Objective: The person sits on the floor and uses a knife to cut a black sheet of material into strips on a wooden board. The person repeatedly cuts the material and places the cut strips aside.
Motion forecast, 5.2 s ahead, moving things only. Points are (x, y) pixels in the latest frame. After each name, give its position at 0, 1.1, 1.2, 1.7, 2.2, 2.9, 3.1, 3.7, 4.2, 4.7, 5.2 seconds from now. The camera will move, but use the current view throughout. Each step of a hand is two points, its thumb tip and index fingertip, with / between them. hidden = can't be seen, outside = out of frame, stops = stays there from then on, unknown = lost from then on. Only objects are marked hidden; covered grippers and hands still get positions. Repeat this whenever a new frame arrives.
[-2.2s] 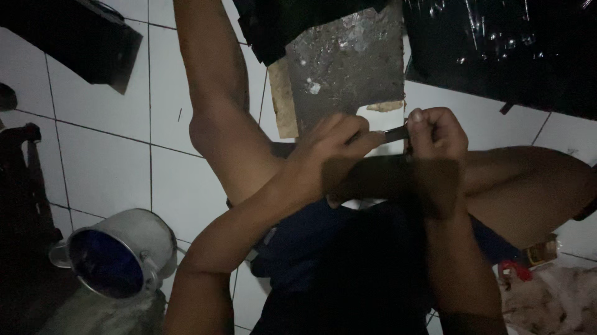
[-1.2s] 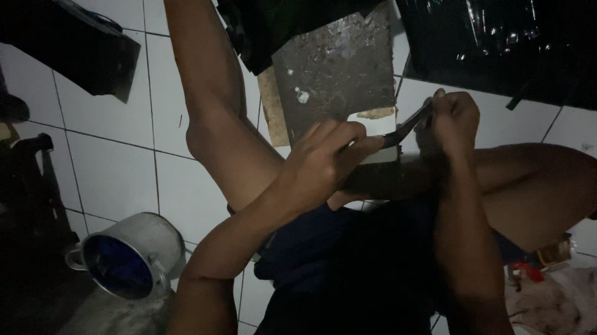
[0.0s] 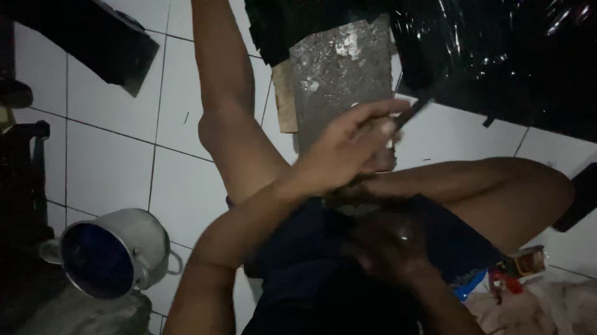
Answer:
black plastic strip: (407, 114) (301, 131) (298, 132) (300, 132) (302, 135) (385, 135) (387, 135) (393, 136) (400, 137) (407, 129) (472, 121)
left hand: (388, 132)/(404, 111) (376, 140)/(384, 121) (375, 141)/(383, 123) (380, 150)/(384, 132) (373, 158)/(380, 135) (359, 151)/(378, 133) (359, 154)/(377, 136) (359, 160)/(379, 138) (365, 154)/(382, 139) (362, 154)/(383, 137) (373, 145)/(380, 131)
right hand: (361, 227)/(370, 225) (398, 132)/(405, 123) (407, 128)/(409, 118) (404, 149)/(397, 128) (410, 163)/(397, 135) (408, 120)/(404, 130) (411, 112)/(407, 123) (426, 104)/(424, 115) (432, 101)/(429, 109) (437, 102)/(433, 110) (546, 124)/(531, 132)

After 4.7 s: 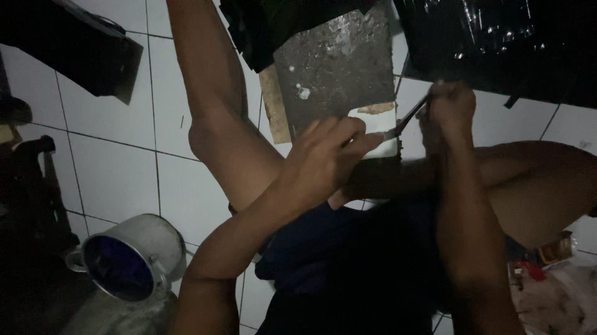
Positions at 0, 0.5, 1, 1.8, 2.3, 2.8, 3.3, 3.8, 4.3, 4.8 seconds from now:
black plastic strip: (409, 118) (483, 100) hidden hidden hidden hidden hidden hidden hidden hidden
black plastic strip: hidden hidden hidden hidden hidden (356, 146) (376, 148) (381, 152) (292, 173) (389, 143)
left hand: (358, 156)/(379, 137) (368, 147)/(375, 132) (371, 143)/(375, 116) (348, 87)/(350, 61) (329, 26)/outside (328, 180)/(342, 145) (376, 180)/(372, 143) (368, 179)/(374, 151) (375, 167)/(390, 144) (361, 165)/(377, 148)
right hand: (443, 81)/(439, 90) (568, 99)/(551, 108) outside (557, 41)/(560, 21) (522, 107)/(518, 90) (405, 139)/(402, 120) (398, 149)/(394, 136) (402, 172)/(392, 147) (409, 135)/(410, 135) (412, 116)/(409, 130)

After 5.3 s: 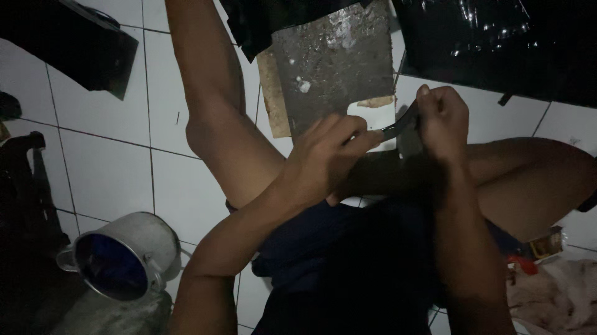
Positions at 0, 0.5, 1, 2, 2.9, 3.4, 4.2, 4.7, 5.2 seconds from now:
black plastic strip: (396, 129) (402, 126) (408, 118) (434, 131) (290, 142) (295, 143) (384, 139) (387, 137) (395, 134)
left hand: (362, 153)/(379, 137) (364, 152)/(382, 140) (378, 156)/(394, 133) (402, 151)/(420, 126) (369, 152)/(378, 135) (365, 169)/(379, 142) (356, 172)/(375, 140) (359, 176)/(375, 143) (357, 170)/(376, 142)
right hand: (423, 90)/(421, 105) (427, 85)/(426, 97) (433, 81)/(432, 88) (387, 223)/(391, 202) (399, 150)/(397, 132) (415, 161)/(399, 140) (408, 114)/(405, 129) (416, 100)/(411, 116) (420, 87)/(416, 100)

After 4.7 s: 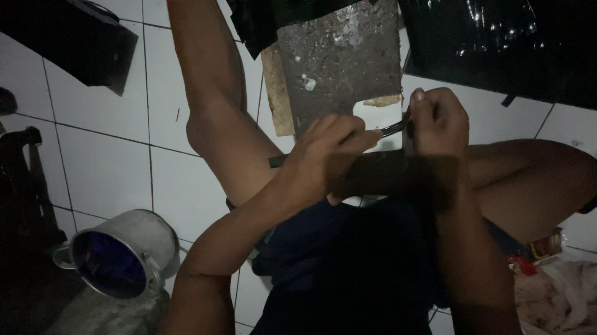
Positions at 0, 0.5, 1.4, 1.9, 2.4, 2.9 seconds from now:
black plastic strip: (390, 129) (397, 127) (407, 111) (435, 96) hidden hidden
left hand: (361, 169)/(377, 135) (358, 163)/(379, 135) (371, 163)/(391, 133) (382, 147)/(408, 126) (378, 149)/(395, 123) outside
right hand: (419, 92)/(414, 108) (423, 79)/(419, 93) (423, 72)/(426, 81) (480, 76)/(471, 87) (576, 66)/(573, 64) (571, 44)/(578, 32)

